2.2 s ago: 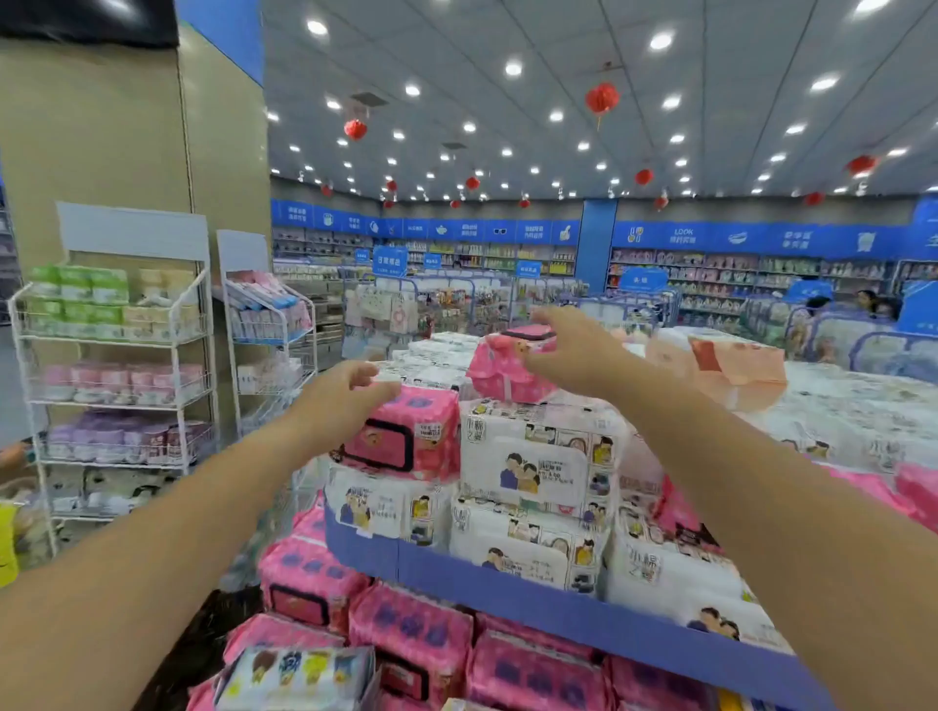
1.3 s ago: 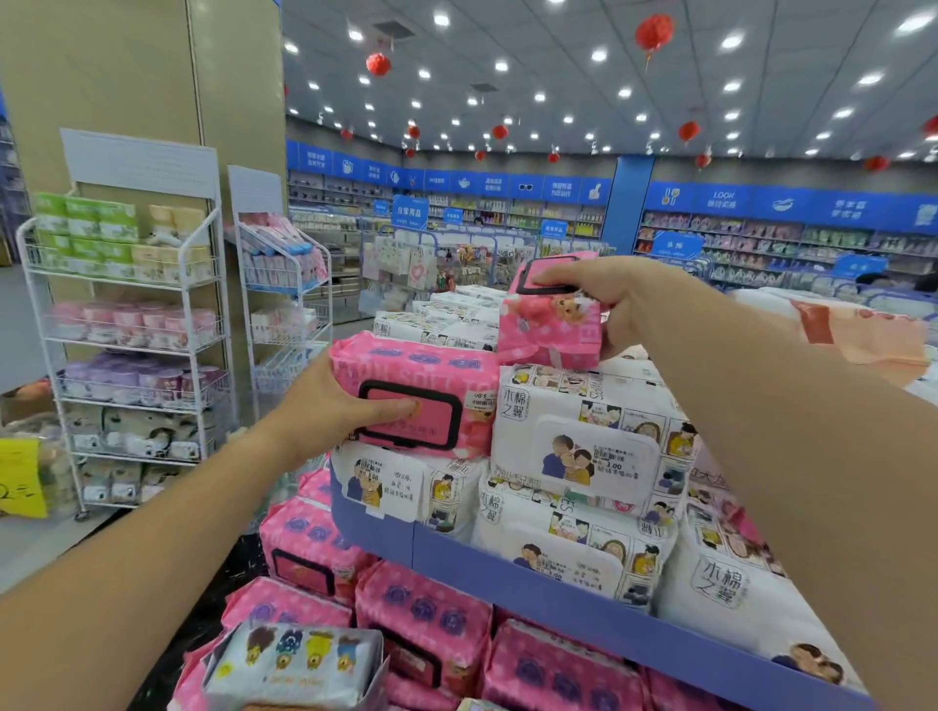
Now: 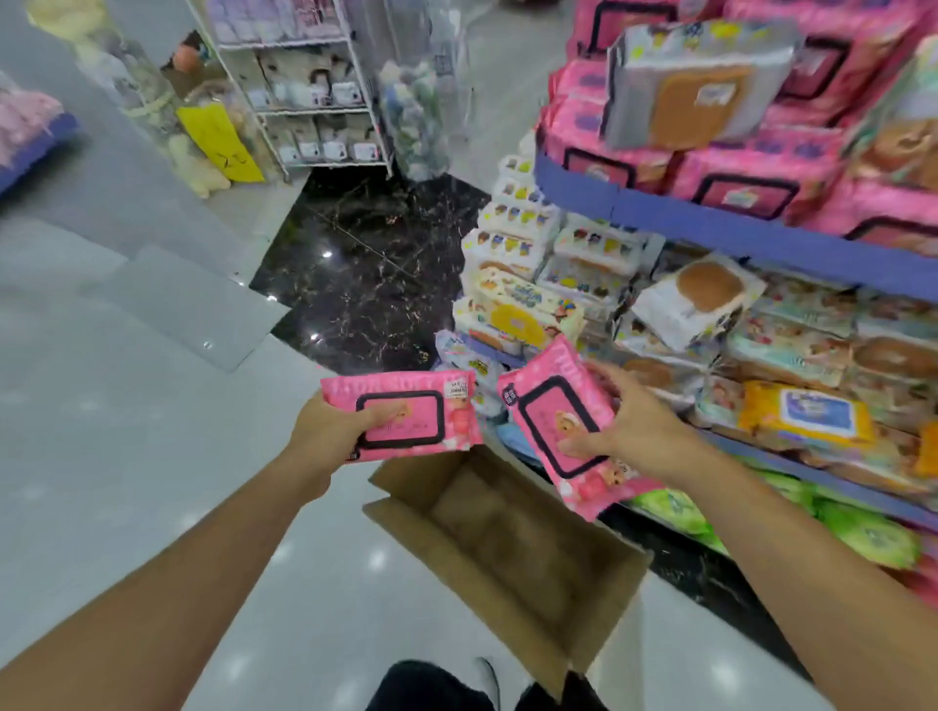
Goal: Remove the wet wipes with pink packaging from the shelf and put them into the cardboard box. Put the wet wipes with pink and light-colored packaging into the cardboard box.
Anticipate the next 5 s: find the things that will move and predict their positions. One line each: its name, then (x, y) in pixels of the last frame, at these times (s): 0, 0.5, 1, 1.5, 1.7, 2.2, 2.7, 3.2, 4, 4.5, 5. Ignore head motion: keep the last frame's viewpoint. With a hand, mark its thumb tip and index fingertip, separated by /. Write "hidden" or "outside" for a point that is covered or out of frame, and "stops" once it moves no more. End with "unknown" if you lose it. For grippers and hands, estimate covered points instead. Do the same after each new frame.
pink wet wipes pack with black-rimmed lid: (402, 415) (437, 474) (470, 480) (480, 479) (482, 481) (478, 474) stops
pink wet wipes pack with black-rimmed lid: (572, 427) (507, 541) (515, 532) (522, 517) (529, 516) (526, 507) (527, 500) stops
left hand: (402, 411)/(390, 394) (453, 474)/(442, 465) (479, 483)/(469, 475) (479, 468)/(469, 463) (477, 471)/(462, 457) (479, 479)/(478, 482) (486, 480)/(480, 482) (481, 441)/(486, 444) outside unknown
right hand: (560, 453)/(575, 372) (496, 547)/(517, 503) (507, 537)/(521, 516) (522, 521)/(545, 519) (525, 515)/(534, 527) (529, 515)/(537, 529) (524, 510)/(531, 515) (524, 482)/(528, 482) outside unknown

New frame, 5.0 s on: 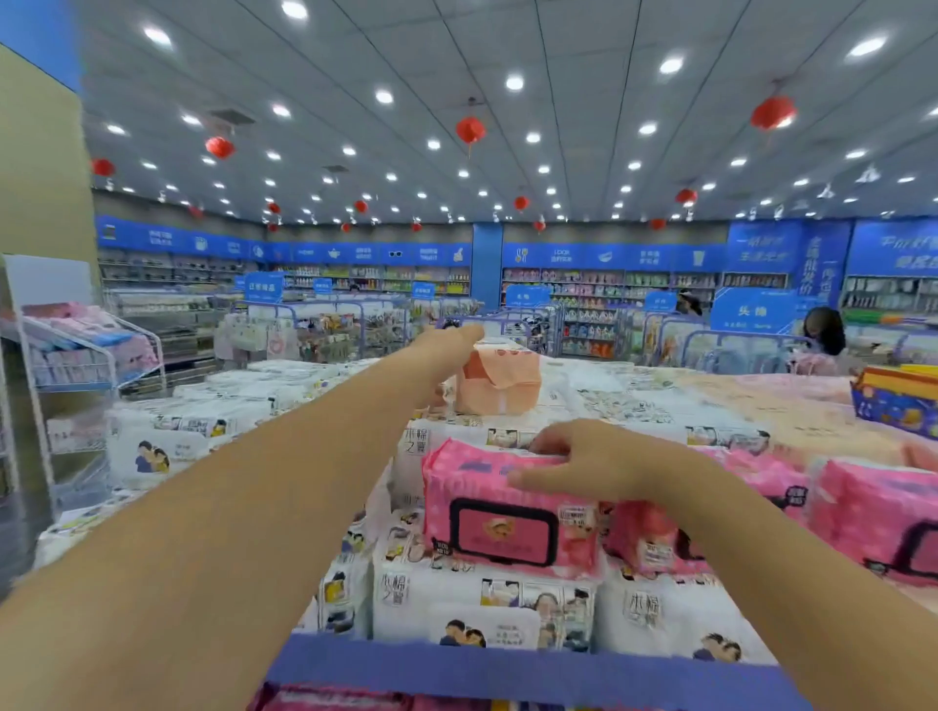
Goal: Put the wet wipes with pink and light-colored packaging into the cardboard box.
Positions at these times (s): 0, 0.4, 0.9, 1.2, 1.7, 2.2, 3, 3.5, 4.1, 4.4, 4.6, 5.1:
pink wet wipes pack with black-rimmed lid: (509, 507) (514, 506) (516, 511) (505, 485) outside hidden hidden outside outside outside outside outside
peach wet wipes pack with white lid: (498, 378) (514, 379) (513, 378) (435, 314) outside hidden hidden outside outside outside outside hidden
left hand: (482, 334)/(463, 355) (521, 353)/(497, 376) (527, 353)/(509, 363) (448, 306)/(438, 302) outside unknown
right hand: (505, 482)/(524, 449) (535, 539)/(524, 449) (532, 540)/(538, 480) (525, 509)/(533, 461) outside unknown

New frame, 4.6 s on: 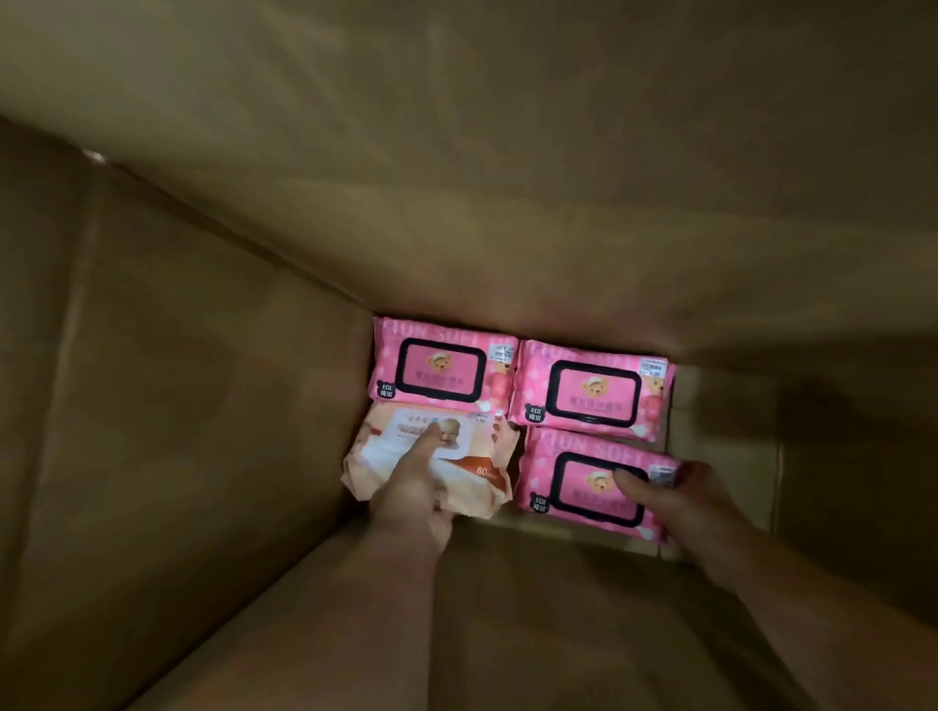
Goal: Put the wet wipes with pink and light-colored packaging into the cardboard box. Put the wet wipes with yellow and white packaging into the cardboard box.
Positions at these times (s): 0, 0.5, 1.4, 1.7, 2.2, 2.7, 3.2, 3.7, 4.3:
pink wet wipes pack with black-rimmed lid: (595, 485) (572, 483) stops
left hand: (465, 429)/(446, 451) (456, 464)/(453, 465) (545, 489)/(454, 423) unknown
right hand: (615, 483)/(620, 474) (606, 469)/(596, 474) (784, 519)/(716, 489) unknown

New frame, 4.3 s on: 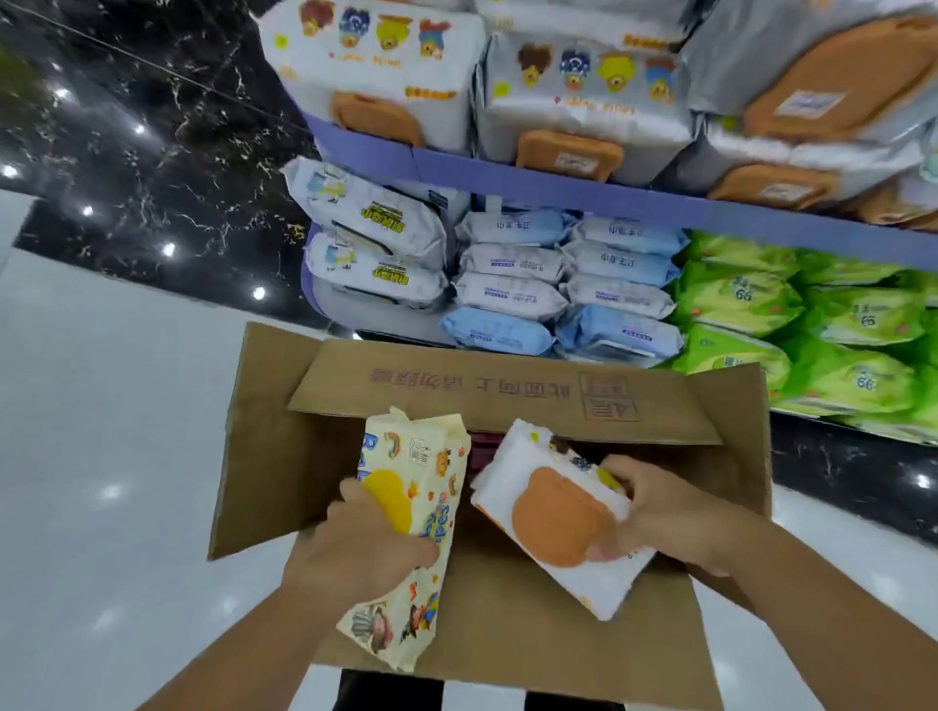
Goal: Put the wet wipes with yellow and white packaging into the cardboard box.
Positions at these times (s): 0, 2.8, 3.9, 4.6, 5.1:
yellow baby wipes pack: (406, 535) (396, 457) (577, 451) stops
white wipes pack with brown lid: (564, 516) (441, 401) (417, 402) stops
left hand: (442, 559)/(371, 511) (428, 448)/(389, 434) (402, 425)/(418, 374) (467, 421)/(443, 397) (527, 302)/(489, 297)
right hand: (593, 571)/(587, 506) (469, 401)/(459, 411) (573, 440)/(590, 446) (551, 429)/(563, 429) (711, 374)/(699, 353)

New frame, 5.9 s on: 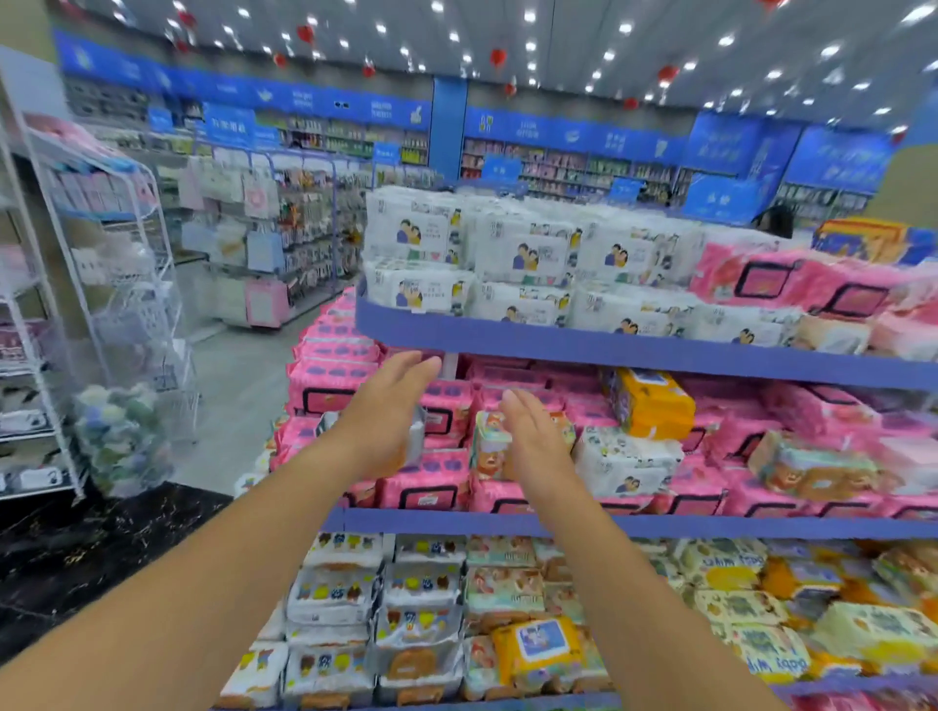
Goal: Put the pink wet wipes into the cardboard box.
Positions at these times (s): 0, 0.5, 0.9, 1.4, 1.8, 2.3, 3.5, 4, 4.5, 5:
pink wet wipes pack with black-rimmed lid: (750, 276) (750, 276) (750, 276) (754, 277) (780, 278) (803, 300) outside outside outside outside
pink wet wipes pack with black-rimmed lid: (850, 289) (850, 289) (850, 289) (844, 290) (853, 290) (884, 291) outside outside outside outside
left hand: (431, 357)/(423, 347) (707, 234)/(670, 237) (789, 256)/(747, 241) (780, 290)/(734, 262) (804, 295)/(759, 260) (819, 311)/(763, 295) outside outside outside outside
right hand: (504, 392)/(510, 382) (769, 262)/(752, 259) (869, 261)/(864, 259) (849, 297)/(842, 262) (859, 309)/(859, 278) (870, 316)/(881, 289) outside outside outside outside

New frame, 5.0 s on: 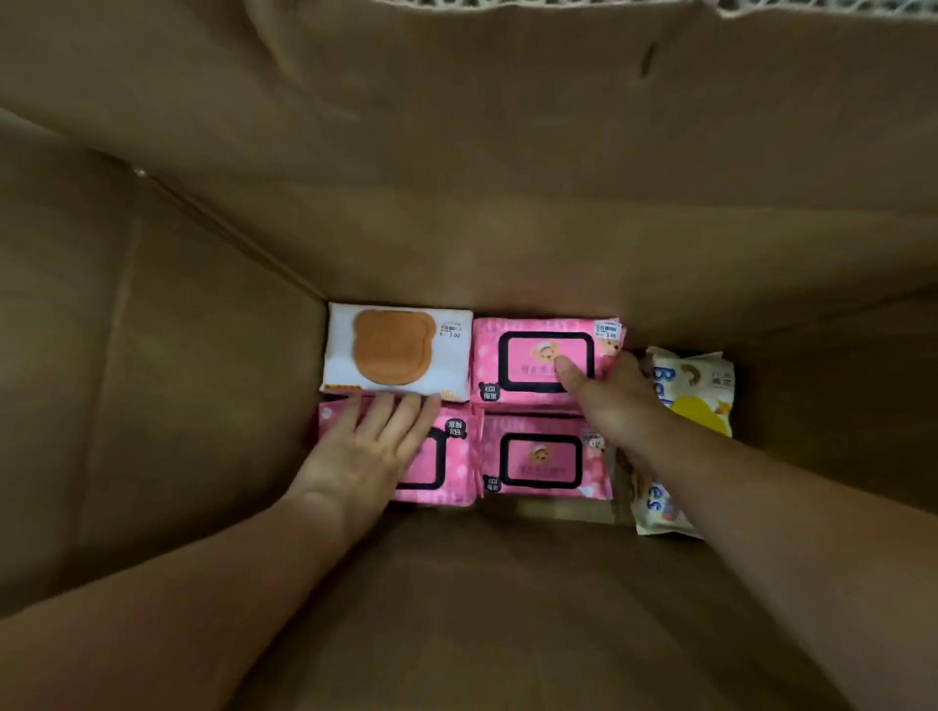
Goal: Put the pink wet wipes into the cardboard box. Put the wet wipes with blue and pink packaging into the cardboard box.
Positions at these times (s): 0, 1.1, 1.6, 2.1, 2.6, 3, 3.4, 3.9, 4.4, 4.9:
pink wet wipes pack with black-rimmed lid: (399, 452) (390, 567) (390, 567) hidden hidden hidden hidden hidden hidden hidden
pink wet wipes pack with black-rimmed lid: (547, 361) (662, 356) (662, 356) hidden hidden hidden hidden hidden hidden hidden

